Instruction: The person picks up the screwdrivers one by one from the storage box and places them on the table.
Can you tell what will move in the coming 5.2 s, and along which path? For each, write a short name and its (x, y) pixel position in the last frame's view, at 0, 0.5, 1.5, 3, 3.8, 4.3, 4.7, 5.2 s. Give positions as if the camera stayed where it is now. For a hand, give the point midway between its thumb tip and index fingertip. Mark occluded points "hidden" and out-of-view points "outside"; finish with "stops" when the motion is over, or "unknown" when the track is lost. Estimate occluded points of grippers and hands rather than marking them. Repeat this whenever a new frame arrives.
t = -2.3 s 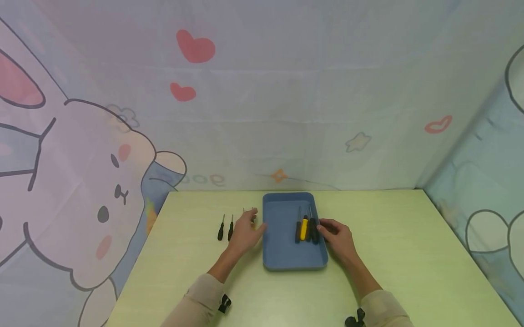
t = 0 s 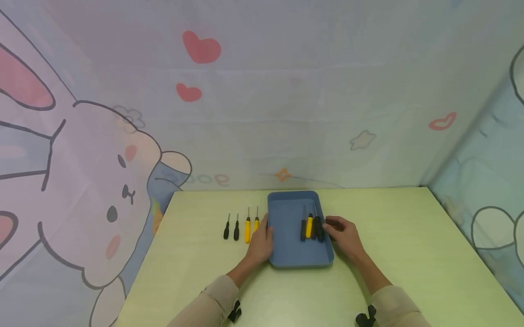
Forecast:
long black-handled screwdriver: (304, 226) (304, 226) (304, 226) (302, 221) (292, 221) (297, 221) (303, 220) (310, 218)
right hand: (319, 217) (317, 211) (299, 218) (298, 220) (293, 221) (294, 218) (300, 217) (306, 216)

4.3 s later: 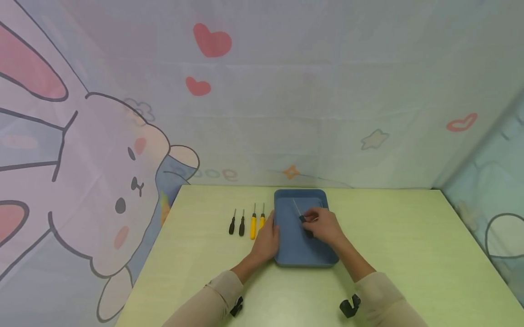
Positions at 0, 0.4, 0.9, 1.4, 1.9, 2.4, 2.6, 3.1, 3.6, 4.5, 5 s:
long black-handled screwdriver: (303, 220) (309, 219) (316, 217) (321, 215) (328, 215) (334, 216) (335, 217) (338, 219) (339, 226) stops
right hand: (300, 217) (306, 216) (312, 215) (317, 213) (323, 210) (328, 211) (329, 212) (331, 216) (333, 222) stops

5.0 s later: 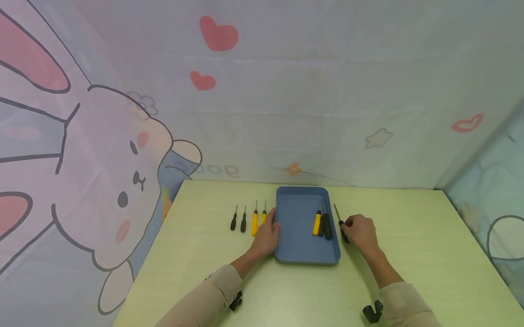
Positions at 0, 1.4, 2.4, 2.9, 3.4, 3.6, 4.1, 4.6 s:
yellow-handled screwdriver: (318, 222) (318, 222) (318, 222) (316, 222) (314, 229) (313, 229) (310, 213) (306, 219)
right hand: (336, 223) (333, 210) (314, 215) (312, 216) (312, 217) (311, 217) (307, 215) (303, 214)

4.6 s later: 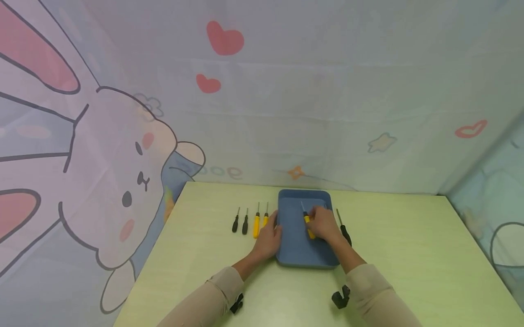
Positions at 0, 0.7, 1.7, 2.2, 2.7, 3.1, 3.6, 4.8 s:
yellow-handled screwdriver: (308, 222) (315, 220) (324, 220) (329, 219) (334, 219) (340, 218) (344, 220) (351, 225)
right hand: (305, 217) (311, 216) (319, 216) (323, 215) (328, 215) (333, 214) (337, 215) (344, 220)

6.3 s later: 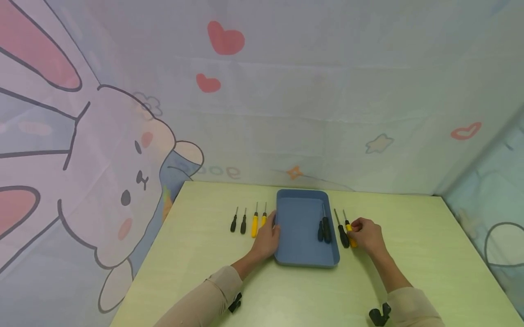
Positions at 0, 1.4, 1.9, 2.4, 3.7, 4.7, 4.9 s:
right hand: (344, 227) (340, 218) (335, 213) (328, 213) (310, 220) (309, 224) (312, 223)

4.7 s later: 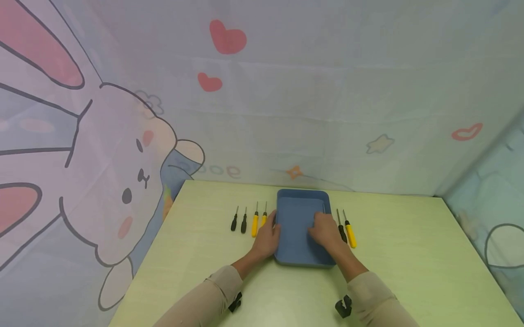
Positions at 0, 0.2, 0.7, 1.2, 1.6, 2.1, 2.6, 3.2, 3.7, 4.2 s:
small black-handled screwdriver: hidden hidden hidden (312, 224) (313, 225) (308, 219) (312, 219) (319, 216) (321, 217) (328, 219)
right hand: (309, 223) (312, 223) (315, 223) (313, 225) (311, 225) (304, 218) (308, 218) (314, 216) (316, 217) (323, 218)

